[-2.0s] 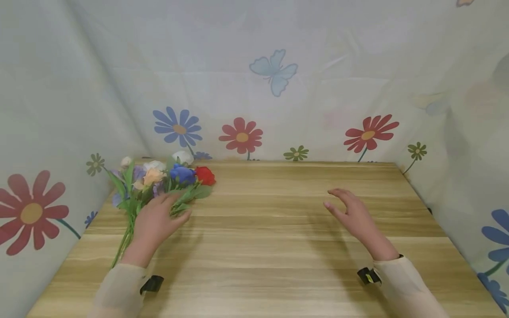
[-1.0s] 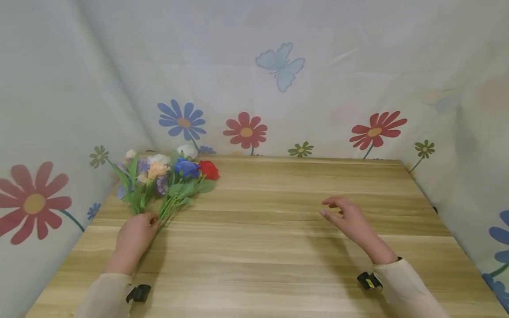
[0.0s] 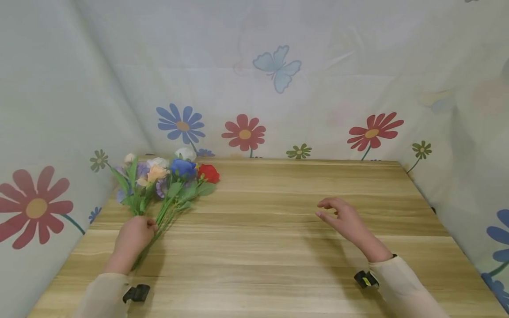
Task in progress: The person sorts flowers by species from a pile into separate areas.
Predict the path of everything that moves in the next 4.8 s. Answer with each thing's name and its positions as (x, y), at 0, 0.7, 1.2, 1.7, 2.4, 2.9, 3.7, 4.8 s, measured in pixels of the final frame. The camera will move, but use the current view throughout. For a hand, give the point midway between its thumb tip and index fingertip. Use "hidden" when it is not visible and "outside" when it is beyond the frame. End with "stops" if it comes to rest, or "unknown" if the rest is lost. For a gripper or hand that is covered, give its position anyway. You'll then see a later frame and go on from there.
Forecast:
yellow tulip: hidden (177, 160) (212, 154) (241, 153) (265, 159) (265, 161) (277, 160) (345, 174)
left hand: (153, 225) (163, 208) (202, 199) (235, 198) (258, 204) (260, 204) (246, 203) (179, 210)
right hand: (311, 208) (307, 203) (290, 198) (269, 196) (259, 191) (258, 191) (271, 188) (343, 198)

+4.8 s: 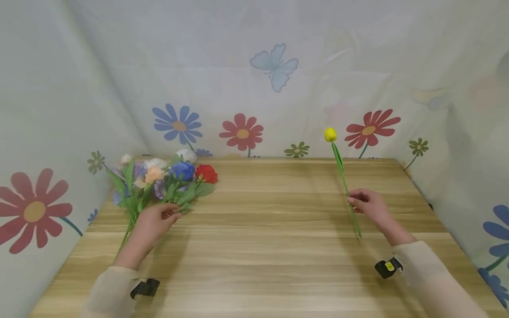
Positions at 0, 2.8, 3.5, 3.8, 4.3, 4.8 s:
yellow tulip: (342, 172) hidden (410, 207) stops
blue rose: (172, 193) (169, 186) (188, 168) (197, 171) (216, 171) (237, 166)
left hand: (176, 211) (149, 207) (173, 195) (188, 197) (208, 195) (228, 194)

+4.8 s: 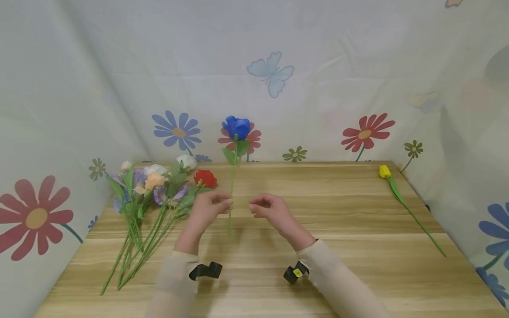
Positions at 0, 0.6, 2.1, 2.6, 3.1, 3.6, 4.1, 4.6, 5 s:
blue rose: (235, 168) (247, 165) (270, 156) (300, 166) (327, 173) (340, 189) (345, 197) (347, 202) (347, 203)
left hand: (227, 197) (242, 195) (236, 194) (201, 206) (175, 212) (164, 223) (161, 229) stops
right hand: (246, 203) (242, 203) (266, 195) (297, 203) (325, 209) (341, 220) (347, 227) (350, 230) (349, 230)

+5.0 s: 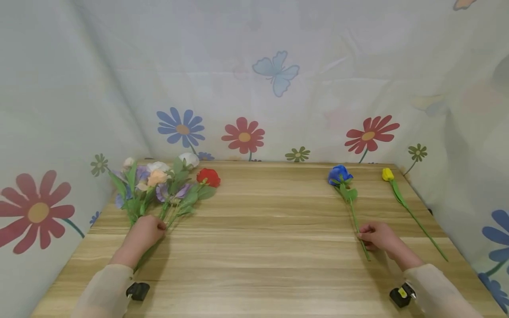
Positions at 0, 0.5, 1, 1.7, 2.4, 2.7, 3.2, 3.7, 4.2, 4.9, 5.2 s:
red rose: (177, 215) (176, 208) (181, 194) (204, 182) (233, 173) (244, 173) (256, 175) (257, 175) (267, 176) (297, 182) (309, 186)
left hand: (164, 227) (164, 223) (169, 213) (193, 200) (225, 195) (238, 195) (250, 196) (254, 196) (254, 195) (229, 203) (209, 207)
right hand: (352, 232) (352, 231) (350, 232) (341, 208) (282, 204) (265, 204) (251, 204) (253, 204) (263, 203) (293, 207) (306, 211)

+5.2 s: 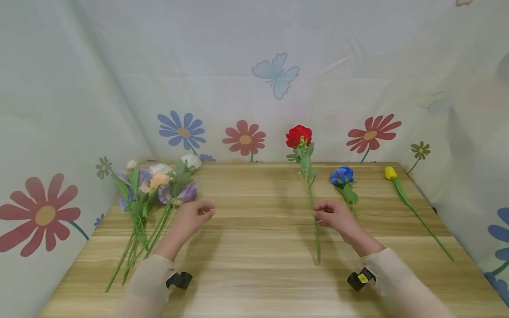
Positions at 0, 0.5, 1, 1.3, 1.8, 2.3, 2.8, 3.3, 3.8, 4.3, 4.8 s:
red rose: (310, 186) (324, 196) (334, 206) (339, 210) (340, 214) stops
purple iris: (181, 197) (181, 197) (181, 197) (181, 197) (181, 197) (181, 197) (181, 197) (180, 198) (175, 198) (174, 194) (173, 186)
left hand: (211, 208) (182, 209) (168, 217) (163, 220) (160, 224) (160, 227) (154, 229) (161, 227) (161, 226) (162, 222) (163, 216)
right hand: (308, 211) (323, 217) (334, 222) (339, 225) (341, 228) (343, 230) (342, 230) (342, 228) (346, 219) (345, 214) (339, 209)

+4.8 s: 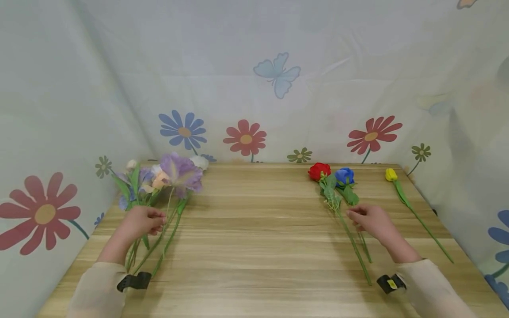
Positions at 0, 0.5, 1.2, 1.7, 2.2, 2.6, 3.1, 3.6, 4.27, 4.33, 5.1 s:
purple iris: (174, 186) (186, 176) (220, 171) (244, 169) (249, 170) (250, 171) (253, 175) (257, 182) (253, 197) stops
left hand: (163, 216) (180, 209) (213, 203) (235, 203) (245, 202) (248, 203) (247, 203) (216, 211) (170, 213) (169, 213) (163, 222)
right hand: (340, 210) (317, 204) (285, 204) (260, 208) (247, 211) (248, 213) (249, 213) (255, 218) (256, 224) (257, 225) (257, 228)

